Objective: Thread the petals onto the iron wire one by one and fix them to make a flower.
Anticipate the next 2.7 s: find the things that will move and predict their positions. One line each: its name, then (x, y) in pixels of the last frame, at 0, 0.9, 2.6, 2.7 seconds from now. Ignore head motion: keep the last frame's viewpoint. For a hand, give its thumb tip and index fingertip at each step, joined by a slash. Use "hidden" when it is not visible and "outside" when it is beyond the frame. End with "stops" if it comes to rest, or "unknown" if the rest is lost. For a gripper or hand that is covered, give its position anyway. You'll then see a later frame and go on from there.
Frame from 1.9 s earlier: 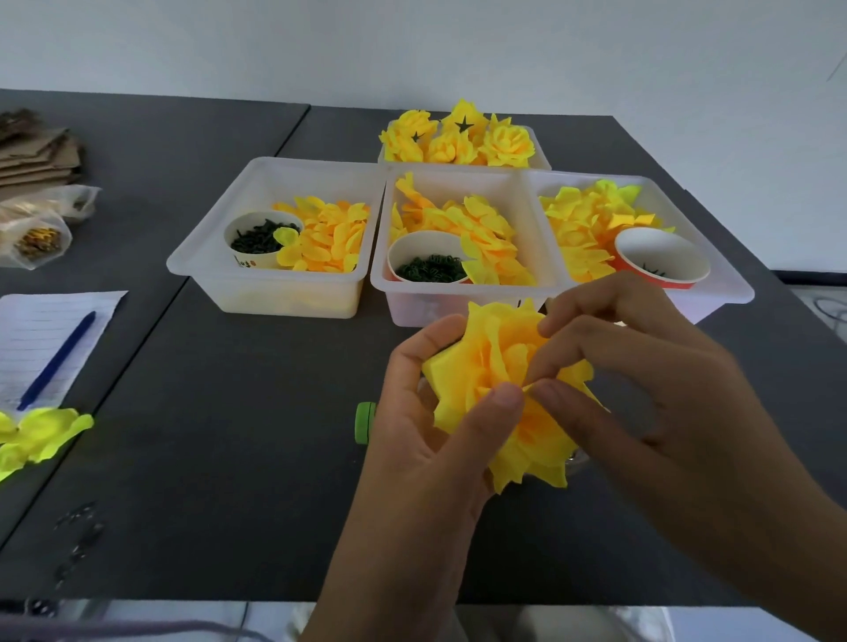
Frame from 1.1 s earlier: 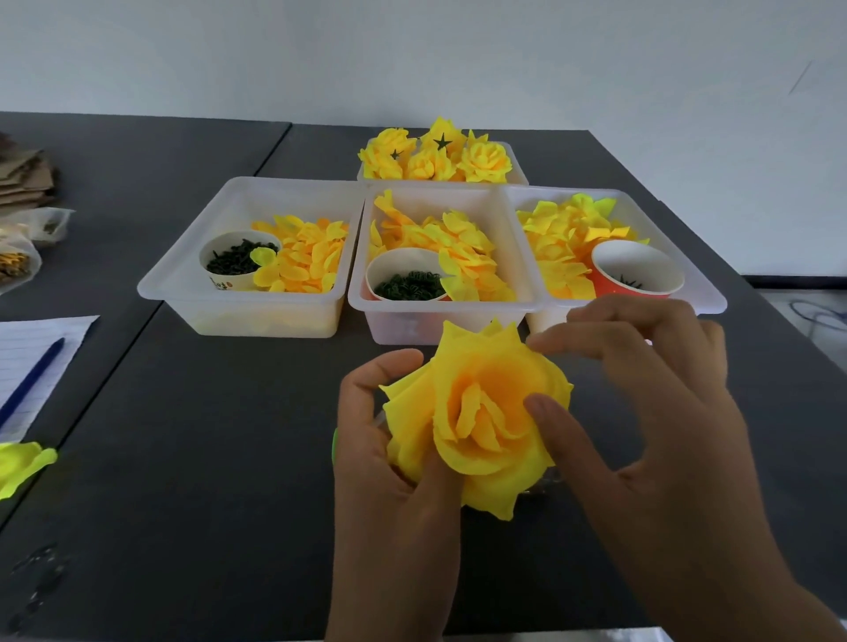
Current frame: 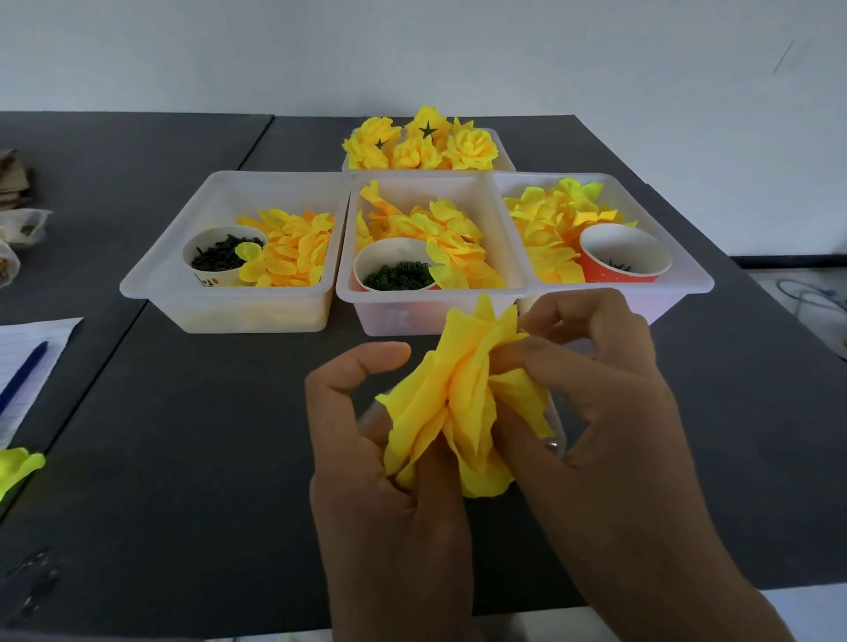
right hand: (466, 400)/(460, 365) (480, 371)/(497, 382) unknown

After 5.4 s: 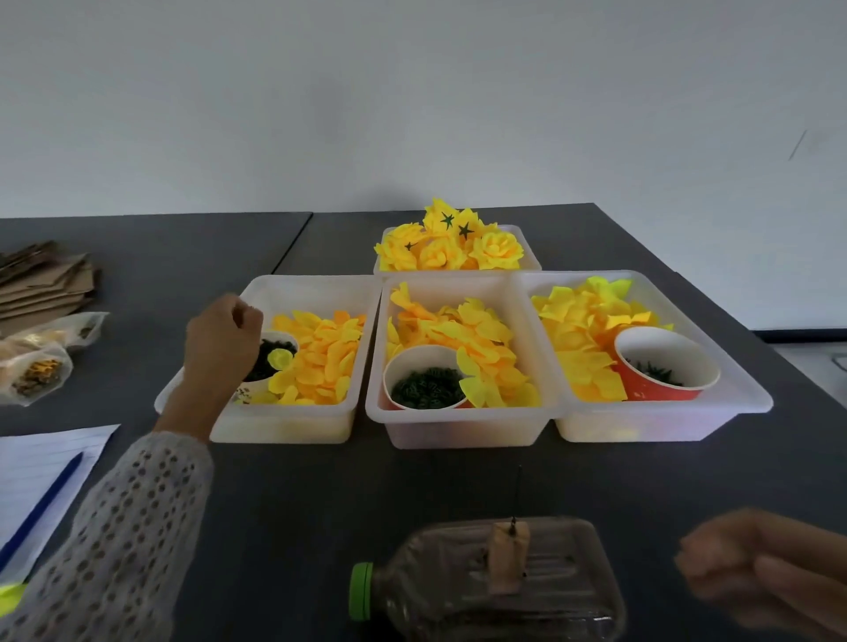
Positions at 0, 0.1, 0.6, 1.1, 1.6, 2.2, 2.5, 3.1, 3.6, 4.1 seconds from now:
small dark green plastic tube: hidden hidden (527, 455) (524, 461) (519, 454) (516, 457) (518, 456) (523, 460) (512, 525) (512, 525)

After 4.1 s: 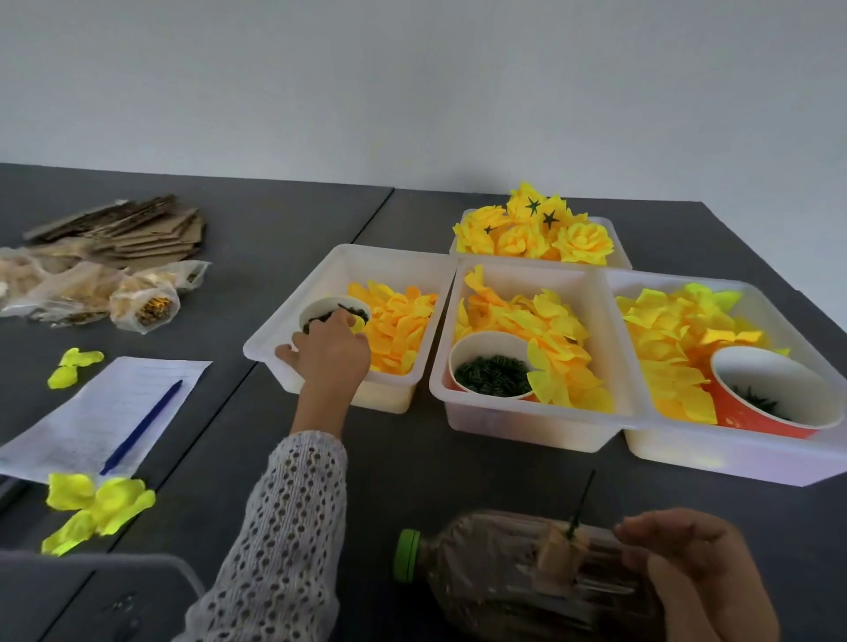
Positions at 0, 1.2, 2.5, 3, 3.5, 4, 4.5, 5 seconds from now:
small yellow four-lobed petal: hidden (482, 327) (614, 456) (598, 469) (593, 479) (597, 469) (581, 513) (574, 524)
left hand: (353, 340)/(353, 325) (449, 290)/(500, 298) (623, 463)/(610, 479) (565, 448)/(576, 480) (570, 450)/(561, 500) (563, 450)/(566, 492) (558, 483)/(559, 528) (555, 499)/(546, 529)
right hand: (633, 544)/(626, 508) (685, 508)/(682, 478) (661, 451)/(617, 480) (631, 458)/(594, 477) (647, 469)/(592, 488) (641, 461)/(601, 481) (609, 508)/(596, 538) (602, 516)/(600, 553)

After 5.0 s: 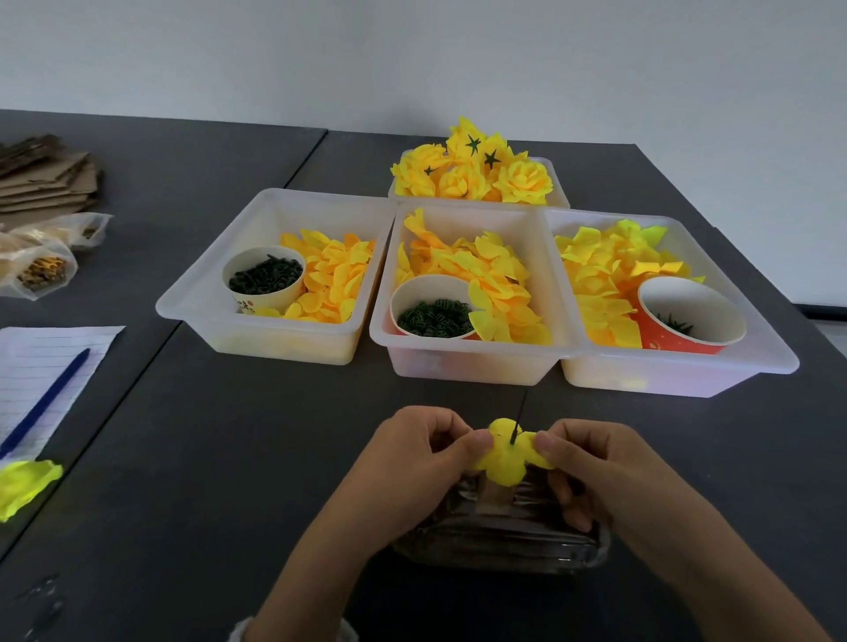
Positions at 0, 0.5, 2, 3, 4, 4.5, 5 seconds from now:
small yellow four-lobed petal: (511, 449) (534, 466) (513, 458) (516, 451) (508, 473) (509, 465) (504, 473)
left hand: (493, 428)/(486, 456) (548, 417)/(570, 431) (558, 448)/(550, 430) (558, 454)/(545, 442) (553, 472)/(527, 444) (555, 466)/(514, 454) (432, 381)/(453, 342)
right hand: (536, 437)/(535, 472) (548, 320)/(545, 321) (443, 294)/(448, 299) (503, 452)/(489, 406) (493, 450)/(501, 453) (498, 265)/(506, 255) (561, 215)/(558, 238)

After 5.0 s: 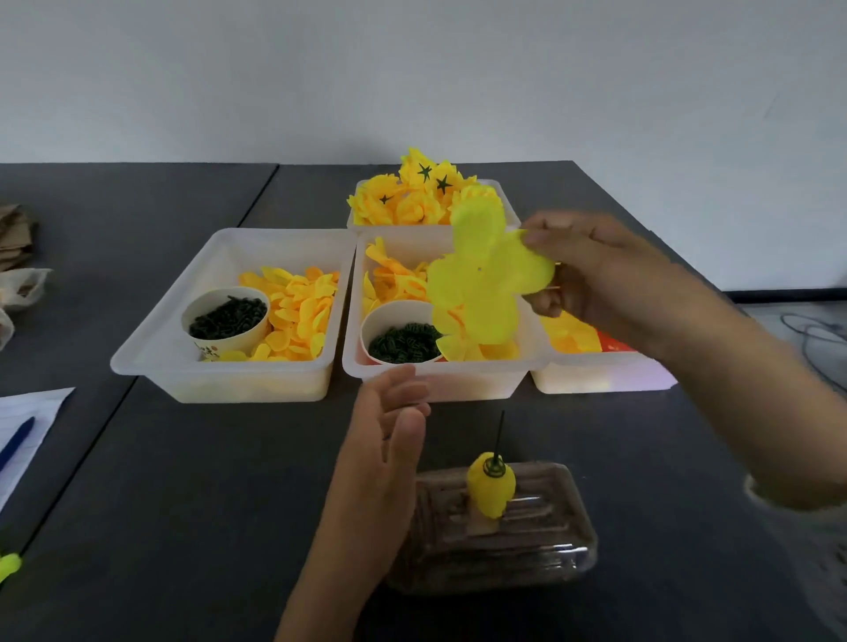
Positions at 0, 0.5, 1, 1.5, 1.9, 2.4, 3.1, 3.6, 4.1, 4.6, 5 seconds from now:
yellow round-lobed petal: (487, 269) (514, 426) (518, 415) (501, 461) (517, 508) stops
yellow round-lobed petal: (459, 344) (459, 344) (459, 344) (459, 344) (459, 344) (448, 310) (506, 403) (508, 416) (512, 426) (507, 412) (500, 449)
left hand: (412, 412)/(428, 369) (402, 398)/(457, 449) (441, 411)/(445, 448) (453, 457)/(445, 488) (422, 439)/(431, 472) (394, 434)/(421, 450) (364, 346)/(455, 419) (444, 360)/(434, 410) (460, 369)/(464, 420) (448, 354)/(441, 399) (454, 390)/(451, 427)
right hand: (514, 242)/(514, 263) (543, 385)/(536, 415) (546, 374)/(528, 402) (514, 440)/(538, 470) (512, 326)/(504, 336) (457, 276)/(454, 275) (562, 392)/(550, 412) (566, 431)/(571, 471) (562, 448)/(566, 485) (560, 425)/(565, 468) (540, 463)/(573, 507)

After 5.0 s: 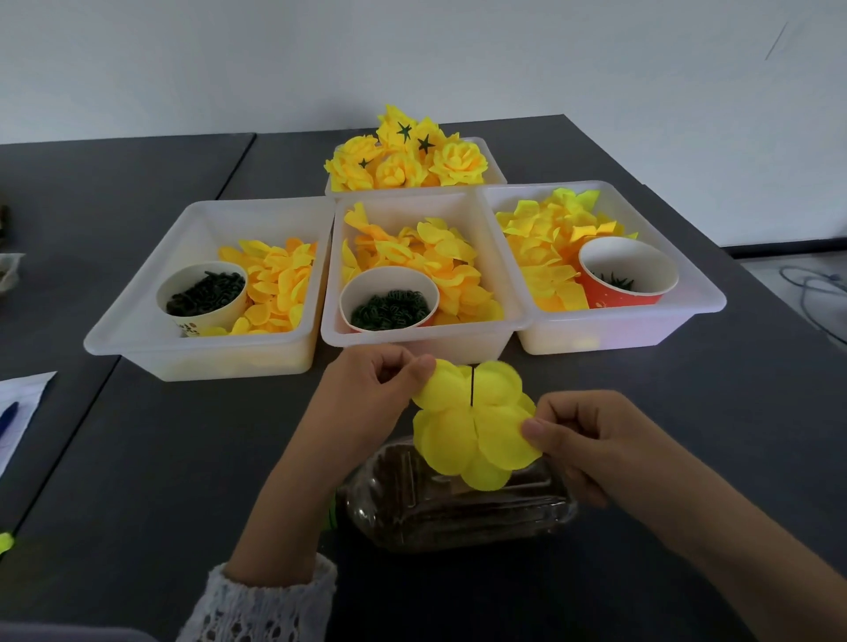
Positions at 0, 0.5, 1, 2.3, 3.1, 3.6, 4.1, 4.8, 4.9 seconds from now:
yellow round-lobed petal: (472, 408) (474, 418) (491, 462) stops
large yellow pointed petal: hidden hidden hidden (532, 343) (491, 350) (478, 356) (465, 356) (453, 401) (444, 404)
large yellow pointed petal: hidden hidden hidden (507, 355) (462, 351) (415, 346) (364, 362) (296, 515) (296, 515)
left hand: (430, 353)/(428, 391) (438, 382)/(433, 419) (363, 338)/(382, 355) (475, 327)/(461, 346) (430, 322)/(410, 358) (384, 328)/(369, 362) (340, 352)/(317, 386) (314, 413)/(385, 391) (436, 430)/(457, 409)
right hand: (516, 420)/(547, 462) (506, 436)/(524, 469) (609, 279)/(612, 290) (523, 276)/(499, 281) (487, 353)/(503, 397) (541, 313)/(512, 382) (528, 354)/(529, 407) (511, 360)/(508, 438) (504, 361)/(497, 438)

